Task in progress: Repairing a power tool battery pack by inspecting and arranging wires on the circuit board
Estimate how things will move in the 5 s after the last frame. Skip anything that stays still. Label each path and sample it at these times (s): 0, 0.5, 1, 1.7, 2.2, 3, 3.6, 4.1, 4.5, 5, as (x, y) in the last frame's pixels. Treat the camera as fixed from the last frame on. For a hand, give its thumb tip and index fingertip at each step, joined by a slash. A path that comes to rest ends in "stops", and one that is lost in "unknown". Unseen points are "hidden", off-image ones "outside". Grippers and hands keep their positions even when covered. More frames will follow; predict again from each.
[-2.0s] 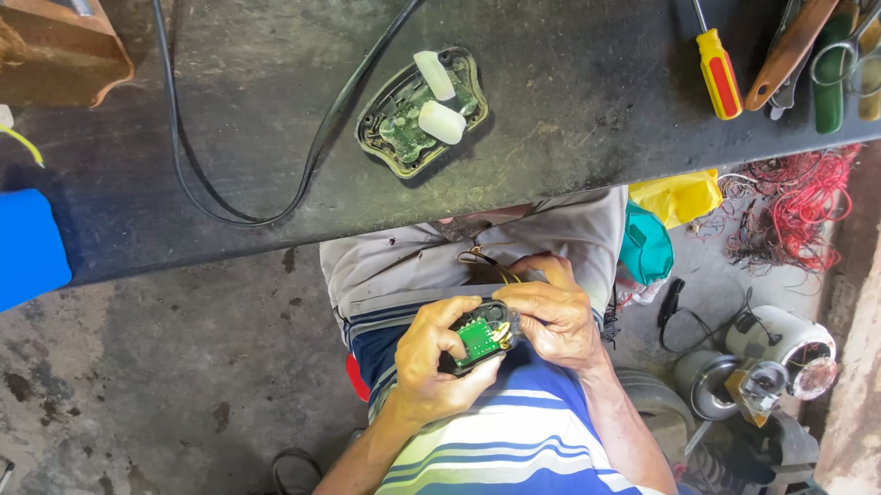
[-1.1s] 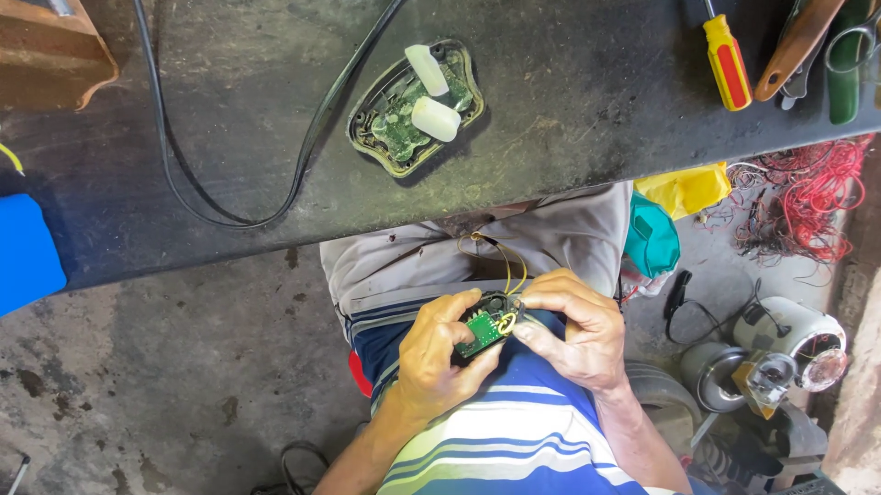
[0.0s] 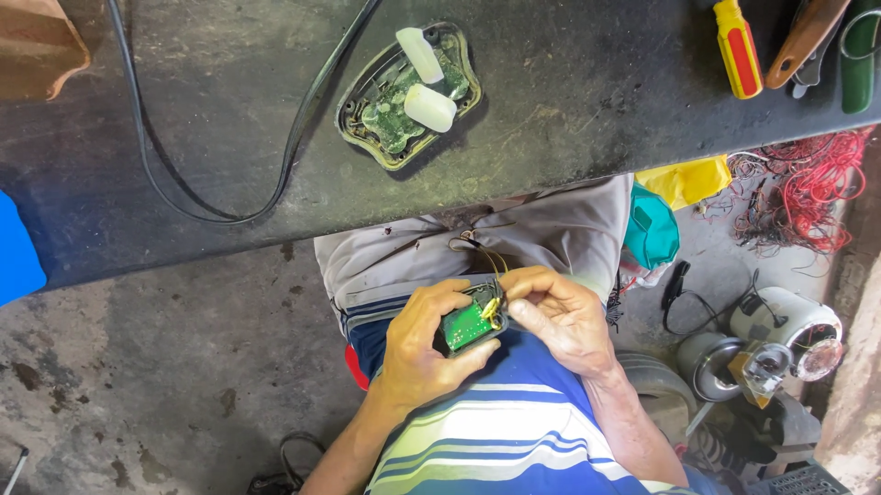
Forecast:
black housing with green circuit board and yellow wires: (472, 320) (476, 322) (445, 307) (438, 303) (440, 272) (435, 264) (448, 269) (457, 286) (460, 289) (491, 293)
left hand: (496, 342)/(468, 302) (496, 333)/(473, 307) (455, 331)/(452, 286) (418, 291)/(454, 286) (431, 291)/(432, 272) (423, 262)/(424, 249) (449, 282)/(439, 253) (480, 309)/(456, 271) (484, 306)/(455, 273) (509, 306)/(489, 286)
right hand: (515, 309)/(510, 297) (500, 309)/(502, 308) (558, 269)/(539, 277) (496, 286)/(487, 281) (522, 249)/(522, 259) (549, 234)/(517, 245) (549, 272)/(529, 268) (540, 302)/(516, 291) (519, 303)/(515, 283) (515, 290)/(518, 287)

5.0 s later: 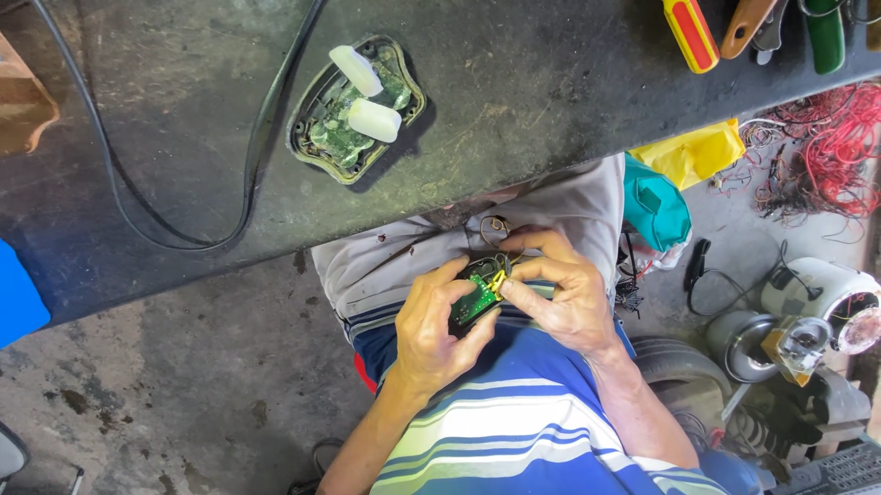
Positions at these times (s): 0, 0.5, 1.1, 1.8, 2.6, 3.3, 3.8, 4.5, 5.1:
black housing with green circuit board and yellow wires: (476, 293) (484, 300) (483, 282) (489, 311) (499, 324) (499, 324) (499, 327) (493, 335) (493, 332)
left hand: (495, 305)/(472, 287) (503, 317)/(481, 289) (503, 303)/(499, 296) (502, 326)/(503, 319) (510, 342)/(508, 339) (507, 343)/(507, 342) (510, 346)/(509, 347) (503, 347)/(500, 343) (503, 346)/(500, 347)
right hand: (501, 288)/(504, 285) (519, 272)/(515, 282) (518, 264)/(512, 272) (510, 319)/(508, 314) (521, 339)/(516, 329) (519, 347)/(513, 334) (518, 350)/(510, 341) (517, 336)/(512, 337) (510, 348)/(504, 338)

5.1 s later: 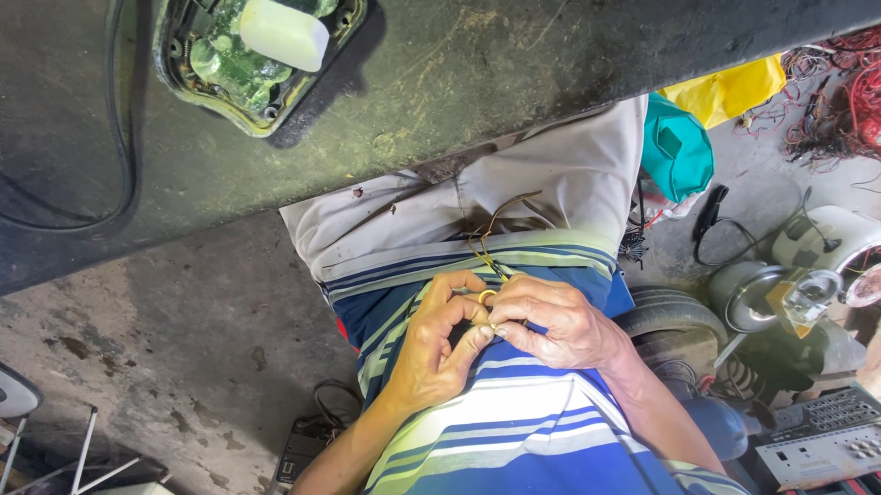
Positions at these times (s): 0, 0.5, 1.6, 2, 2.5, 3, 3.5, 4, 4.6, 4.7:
black housing with green circuit board and yellow wires: (480, 311) (479, 314) (472, 305) (467, 294) (473, 294) (484, 298) (495, 304) (490, 300) stops
left hand: (491, 329)/(488, 327) (487, 328)/(485, 326) (493, 296)/(481, 291) (484, 276)/(476, 281) (482, 284)/(477, 283) (479, 299)/(480, 278) (483, 305)/(482, 305) (505, 285)/(495, 276) (499, 294)/(491, 274) (495, 291)/(490, 276)
right hand: (500, 330)/(493, 318) (499, 322)/(497, 318) (501, 292)/(488, 295) (496, 271)/(484, 272) (497, 274)/(491, 253) (498, 277)/(488, 271) (509, 254)/(501, 262) (505, 262)/(497, 263) (506, 263)/(501, 262) (498, 271)/(492, 263)

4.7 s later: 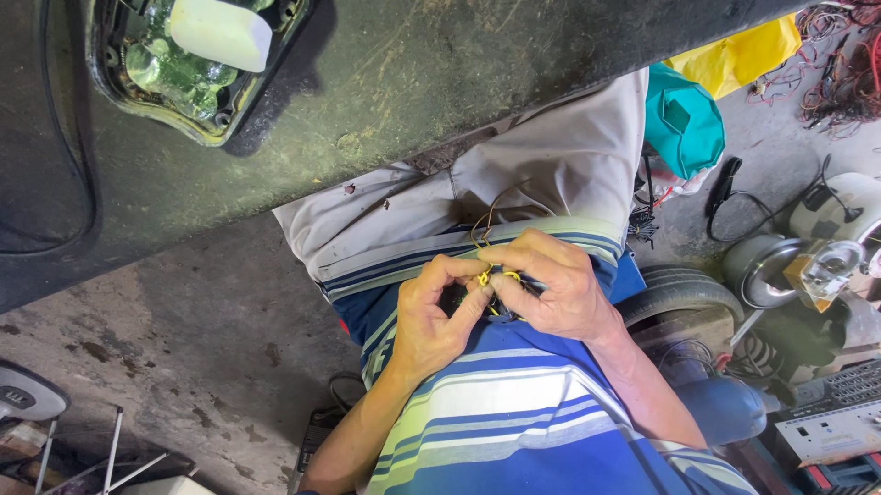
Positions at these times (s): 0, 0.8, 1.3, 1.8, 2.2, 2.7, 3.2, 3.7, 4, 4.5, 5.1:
left hand: (491, 287)/(485, 271) (493, 287)/(491, 266) (485, 289)/(487, 271) (479, 287)/(476, 284) (484, 283)/(484, 292) (472, 280)/(477, 288) (486, 294)/(486, 292) (476, 288)/(484, 291) (478, 289)/(485, 292) (475, 284)/(486, 284) (481, 276)/(486, 278)
right hand: (492, 266)/(485, 259) (501, 269)/(499, 268) (491, 280)/(490, 277) (489, 290)/(490, 284) (496, 282)/(493, 285) (475, 284)/(475, 278) (490, 281)/(490, 282) (488, 284)/(492, 293) (485, 286)/(488, 293) (496, 283)/(503, 300) (501, 293)/(507, 306)

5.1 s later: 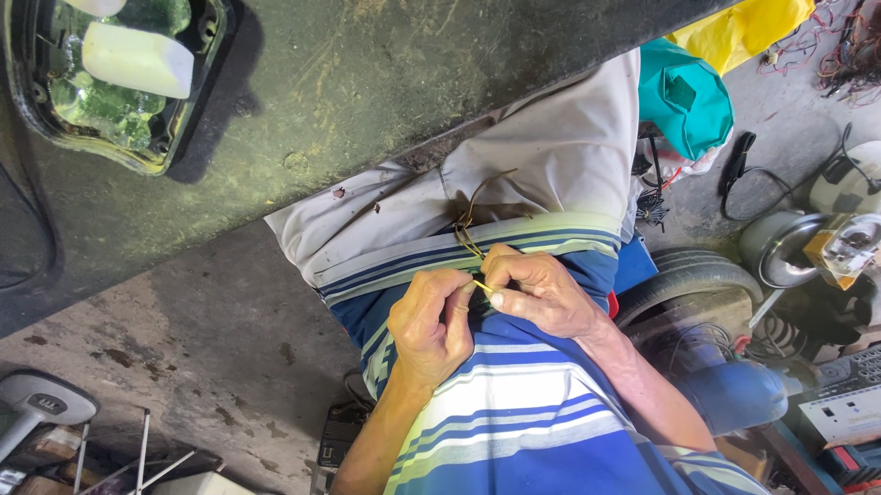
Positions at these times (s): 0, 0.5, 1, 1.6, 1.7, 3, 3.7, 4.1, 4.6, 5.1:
black housing with green circuit board and yellow wires: (479, 298) (452, 304) (410, 289) (396, 297) (403, 297) (446, 293) (477, 299) (473, 302) (468, 295) (460, 287)
left hand: (467, 280)/(472, 283) (481, 334)/(429, 247) (439, 306)/(381, 234) (437, 321)/(372, 257) (432, 316)/(373, 259) (482, 328)/(411, 247) (497, 324)/(472, 278) (497, 324)/(479, 267) (487, 314)/(470, 278) (482, 297)/(462, 265)
right hand: (488, 297)/(497, 309) (474, 304)/(482, 308) (449, 320)/(452, 305) (478, 322)/(488, 314) (488, 325)/(499, 319) (533, 297)/(526, 243) (525, 279)/(526, 272) (512, 282)/(501, 271) (519, 289)/(513, 277) (505, 286)/(500, 276)

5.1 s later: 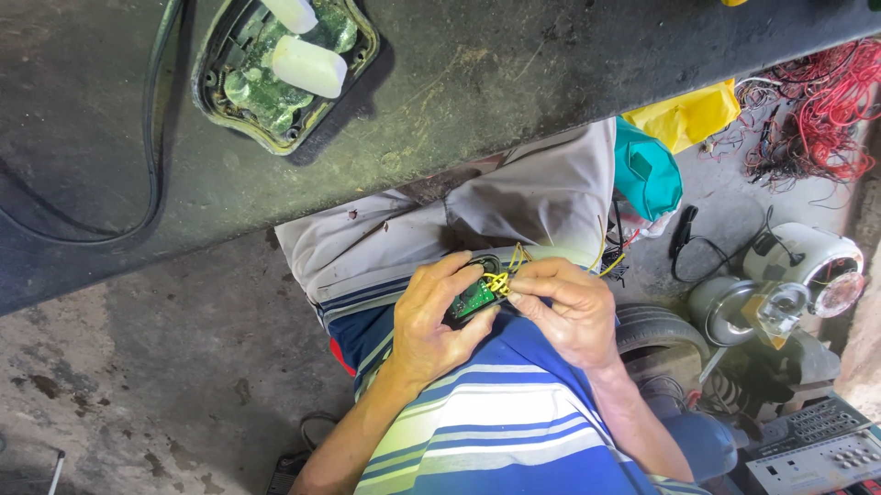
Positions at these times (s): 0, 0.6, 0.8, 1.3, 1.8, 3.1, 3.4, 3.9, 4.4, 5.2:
black housing with green circuit board and yellow wires: (475, 293) (470, 290) (469, 293) (467, 291) (461, 289) (469, 298) (467, 301) (468, 307) stops
left hand: (495, 303)/(482, 270) (498, 302)/(469, 258) (503, 304)/(472, 260) (501, 303)/(468, 259) (496, 304)/(462, 262) (494, 298)/(471, 274) (495, 304)/(472, 282) (496, 310)/(468, 283) (495, 311)/(479, 280) (481, 312)/(477, 291)
right hand: (513, 295)/(510, 286) (495, 296)/(503, 297) (500, 294)/(506, 288) (500, 290)/(502, 293) (493, 296)/(495, 294) (505, 289)/(521, 233) (499, 295)/(486, 276) (502, 297)/(484, 283) (492, 305)/(497, 287) (499, 303)/(479, 296)

